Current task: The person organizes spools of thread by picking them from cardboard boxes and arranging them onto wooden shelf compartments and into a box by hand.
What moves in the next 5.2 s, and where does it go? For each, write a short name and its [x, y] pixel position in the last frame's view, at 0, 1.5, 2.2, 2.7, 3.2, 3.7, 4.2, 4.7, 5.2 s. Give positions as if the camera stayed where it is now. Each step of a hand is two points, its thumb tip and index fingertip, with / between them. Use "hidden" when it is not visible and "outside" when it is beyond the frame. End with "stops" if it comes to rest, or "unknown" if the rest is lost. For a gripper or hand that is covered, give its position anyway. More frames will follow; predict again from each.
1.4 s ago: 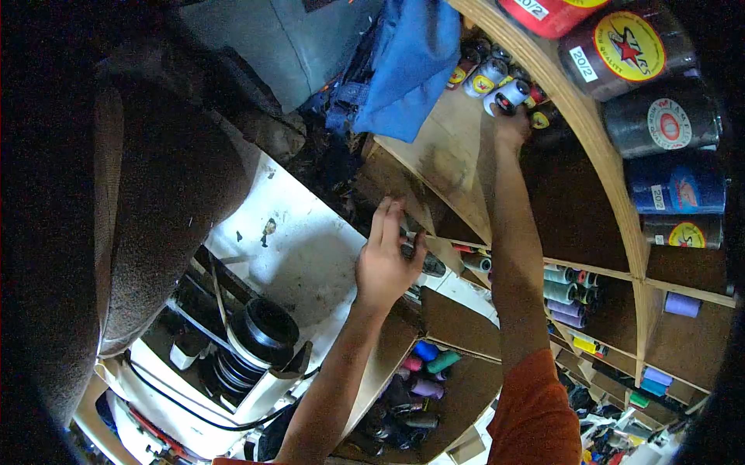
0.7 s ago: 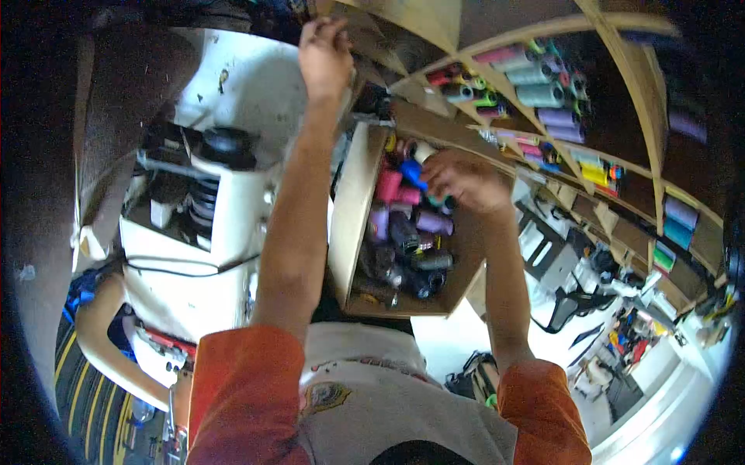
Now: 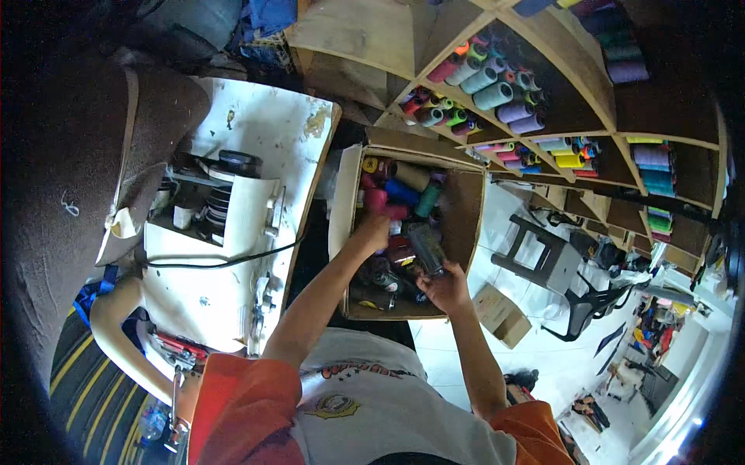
large dark grey thread spool: [426, 250] [438, 208] [398, 6] outside outside stops
purple thread spool with 888 label: hidden [386, 214] [323, 92] [318, 80] [321, 84] [341, 55] [341, 52] outside outside
left hand: [380, 229]/[386, 212] [415, 202]/[410, 154] [328, 75]/[318, 81] [333, 78]/[318, 77] [332, 78]/[319, 82] [341, 79]/[330, 68] [347, 84]/[328, 60] stops
right hand: [447, 260]/[428, 251] [478, 220]/[429, 208] [382, 12]/[403, 1] outside [361, 29]/[363, 22] [357, 67]/[348, 63] [345, 76]/[354, 63] outside outside

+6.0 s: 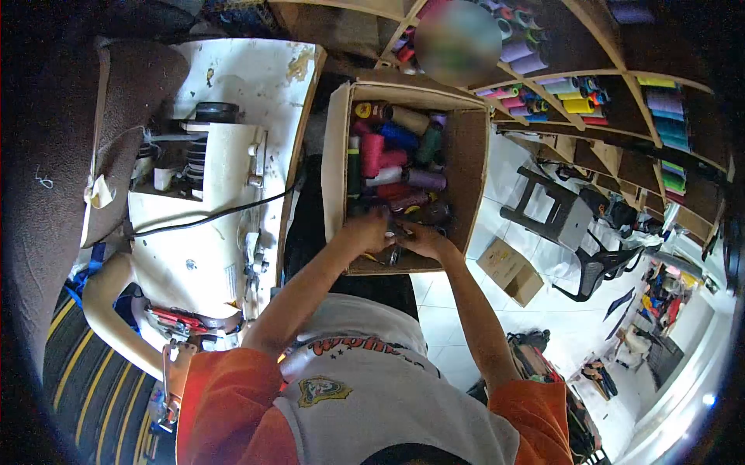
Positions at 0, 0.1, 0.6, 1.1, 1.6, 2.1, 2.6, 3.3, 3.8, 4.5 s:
brown thread spool with yellow label: hidden hidden hidden [373, 250] [459, 245] [453, 166] [439, 60] outside outside hidden
grey thread spool with white round label: hidden hidden hidden hidden hidden [422, 172] [344, 49] [294, 18] [296, 16] outside
purple thread spool with red-ringed label: hidden hidden hidden hidden [400, 198] [384, 180] [312, 73] [281, 46] [283, 43] [288, 42]
left hand: [390, 238]/[385, 208] [388, 252]/[383, 211] [383, 266]/[396, 203] [388, 216]/[385, 207] [396, 184]/[413, 167] [390, 171]/[403, 164] [313, 82]/[330, 68] [296, 58]/[308, 49] [297, 55]/[308, 46] [306, 53]/[311, 36]
right hand: [393, 239]/[395, 222] [394, 244]/[397, 224] [385, 276]/[393, 223] [384, 273]/[379, 224] [482, 276]/[443, 230] [455, 182]/[451, 167] [439, 59]/[448, 45] outside outside outside

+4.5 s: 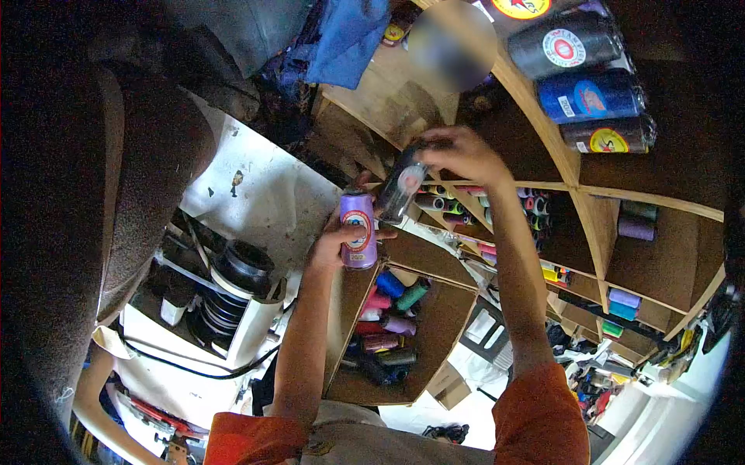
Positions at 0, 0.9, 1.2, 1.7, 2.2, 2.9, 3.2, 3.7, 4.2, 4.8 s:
grey thread spool with white round label: [403, 186] [477, 113] [477, 116] [471, 116] hidden hidden hidden hidden hidden hidden
purple thread spool with red-ringed label: [357, 229] [359, 228] [360, 228] [365, 231] [470, 129] stops
grey thread spool with white round label: hidden hidden hidden hidden hidden [398, 362] [413, 373] [446, 396] [442, 367] [463, 201]
maroon thread spool with yellow label: [381, 342] [381, 342] [381, 342] [381, 342] [381, 342] [381, 342] [387, 348] [408, 362] [402, 352] [363, 287]
left hand: [361, 232]/[361, 188] [363, 231]/[368, 174] [363, 230]/[367, 173] [371, 240]/[360, 175] [363, 223]/[361, 170] [390, 254]/[394, 246] [378, 349]/[382, 338] [399, 377]/[413, 351] [423, 369]/[419, 323] [371, 286]/[364, 260]
right hand: [419, 160]/[419, 147] [470, 83]/[483, 77] [468, 92]/[482, 85] [355, 216]/[357, 190] [459, 120]/[481, 106] [392, 342]/[398, 323] [387, 382]/[401, 361] [453, 398]/[435, 382] [448, 373]/[446, 343] [471, 209]/[489, 185]

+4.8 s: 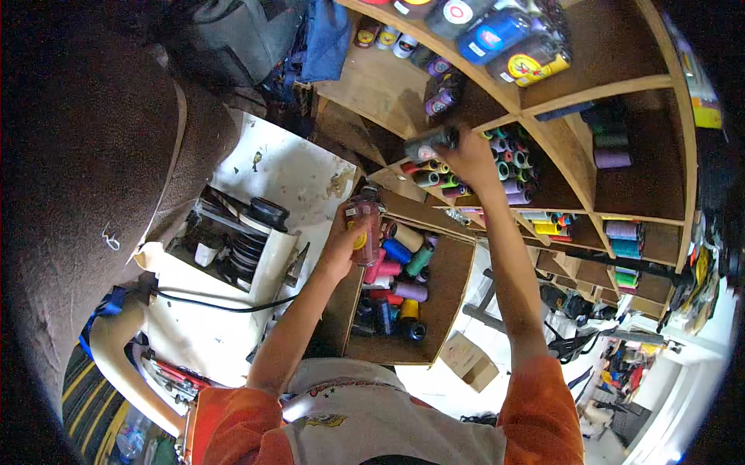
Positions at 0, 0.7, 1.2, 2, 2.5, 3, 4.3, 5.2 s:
grey thread spool with white round label: [431, 144] [433, 116] stops
maroon thread spool with yellow label: [363, 228] [367, 204] [422, 98] [437, 72] hidden hidden [427, 67] [427, 67]
dark blue wrapped thread spool: [412, 330] [412, 330] [412, 330] [412, 330] [412, 330] [425, 341] [406, 180] [428, 82]
dark blue wrapped thread spool: [385, 317] [385, 317] [385, 317] [385, 317] [385, 317] [384, 325] [357, 229] [360, 227]
left hand: [368, 220]/[361, 205] [367, 202]/[351, 181] [351, 157]/[341, 140] [361, 165]/[348, 143] [371, 174]/[365, 162] [385, 322]/[395, 313] [382, 235]/[367, 211] [378, 237]/[355, 201]
right hand: [437, 148]/[449, 129] [412, 128]/[427, 121] [434, 107]/[449, 91] [434, 60]/[447, 46] [404, 294]/[401, 286] [422, 345]/[432, 333] [420, 182]/[422, 153] [423, 84]/[437, 69]

